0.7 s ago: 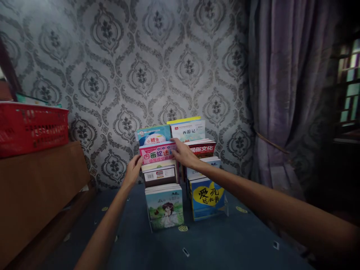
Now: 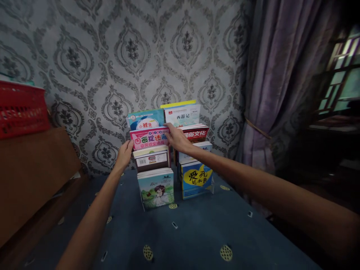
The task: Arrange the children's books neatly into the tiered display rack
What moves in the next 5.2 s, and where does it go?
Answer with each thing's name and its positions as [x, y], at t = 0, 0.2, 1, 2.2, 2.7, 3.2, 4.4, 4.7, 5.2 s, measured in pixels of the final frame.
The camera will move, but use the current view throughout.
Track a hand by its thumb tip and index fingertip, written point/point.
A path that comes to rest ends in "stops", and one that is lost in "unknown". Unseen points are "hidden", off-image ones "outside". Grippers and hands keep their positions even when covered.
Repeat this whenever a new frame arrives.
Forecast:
cream and green Three Kingdoms book: [151, 151] [151, 151] [151, 151] [150, 150] [149, 150] [150, 151] [150, 151] [150, 150] [155, 129]
left hand: [134, 140]/[135, 147] [134, 139]/[135, 147] [136, 139]/[137, 144] [135, 142]/[131, 144] [133, 146]/[133, 147] [139, 157]/[139, 158] [134, 150]/[137, 147] [137, 152]/[138, 147] [138, 152]/[138, 148]
right hand: [166, 133]/[162, 126] [165, 133]/[162, 125] [167, 133]/[165, 124] [165, 148]/[161, 147] [164, 147]/[160, 146] [164, 148]/[160, 146] [163, 149]/[161, 148] [159, 147]/[162, 147] [171, 108]/[174, 111]

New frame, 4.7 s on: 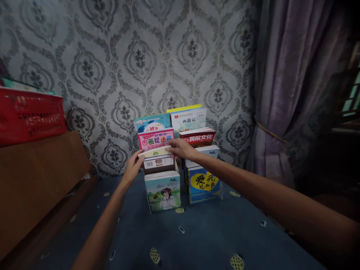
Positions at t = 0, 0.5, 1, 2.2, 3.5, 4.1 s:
cream and green Three Kingdoms book: [156, 153] [161, 133] [161, 129] [157, 141] [157, 144] [157, 146]
left hand: [144, 155]/[145, 150] [145, 155]/[145, 151] [146, 155]/[145, 151] [150, 155]/[148, 154] [140, 142]/[142, 132] [138, 141]/[142, 134]
right hand: [166, 150]/[169, 150] [177, 113]/[180, 116] [182, 103]/[182, 108] [175, 124]/[173, 126] [167, 132]/[166, 135] [167, 134]/[170, 140]

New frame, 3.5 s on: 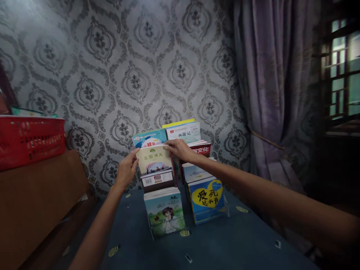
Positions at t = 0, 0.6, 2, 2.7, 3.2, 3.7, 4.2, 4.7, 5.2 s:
left hand: [137, 159]/[139, 149] [136, 158]/[139, 151] [136, 159]/[137, 161] [139, 161]/[140, 160] [137, 158]/[139, 151] [137, 158]/[139, 150] [138, 156]/[140, 150] [138, 159]/[139, 150] [135, 168]/[130, 156]
right hand: [163, 148]/[163, 151] [163, 150]/[166, 156] [163, 149]/[163, 150] [165, 148]/[167, 152] [164, 150]/[166, 154] [164, 149]/[166, 153] [165, 149]/[166, 152] [170, 152]/[167, 151] [172, 166]/[168, 165]

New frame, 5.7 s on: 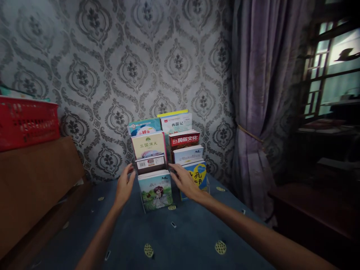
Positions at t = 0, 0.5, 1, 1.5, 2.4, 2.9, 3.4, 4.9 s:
left hand: [133, 171]/[132, 164] [139, 168]/[140, 164] [138, 168]/[140, 165] [138, 171]/[140, 167] [138, 165]/[138, 167] [139, 165]/[139, 168] [137, 166]/[135, 163] [162, 230]/[171, 230]
right hand: [171, 172]/[165, 164] [161, 162]/[161, 151] [163, 162]/[160, 153] [163, 166]/[162, 155] [163, 160]/[161, 155] [162, 160]/[162, 158] [163, 163]/[164, 159] [173, 220]/[165, 216]

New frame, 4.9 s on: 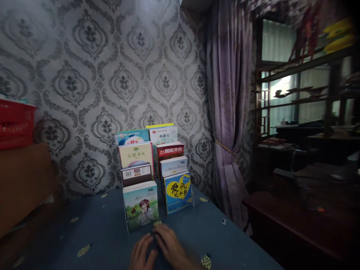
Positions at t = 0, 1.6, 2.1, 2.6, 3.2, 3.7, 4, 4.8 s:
black smartphone: hidden hidden hidden outside outside outside [150, 264] [150, 255]
right hand: [158, 237]/[150, 233] [146, 266]/[141, 269] outside outside [141, 254]/outside [154, 243]/[132, 262] [157, 237]/[133, 260] [161, 240]/[133, 262]

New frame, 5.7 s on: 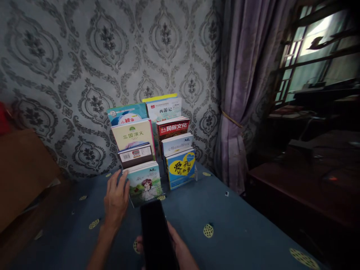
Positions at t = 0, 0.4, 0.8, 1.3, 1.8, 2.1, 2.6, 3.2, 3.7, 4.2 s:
black smartphone: [158, 237] [157, 244] [159, 240] [161, 231] [159, 240] [162, 255] [161, 247] [159, 238] stops
left hand: [128, 181]/[127, 170] [127, 183]/[127, 170] [123, 202]/[120, 191] [136, 216]/[140, 211] [126, 205]/[129, 201] [116, 174]/[121, 170] [122, 171]/[127, 171] [127, 173]/[129, 177] [114, 148]/[110, 153] [109, 144]/[107, 149]
right hand: [162, 215]/[143, 232] [164, 219]/[141, 233] [162, 220]/[143, 231] [165, 217]/[148, 221] [161, 222]/[144, 233] [157, 235]/[150, 252] unknown

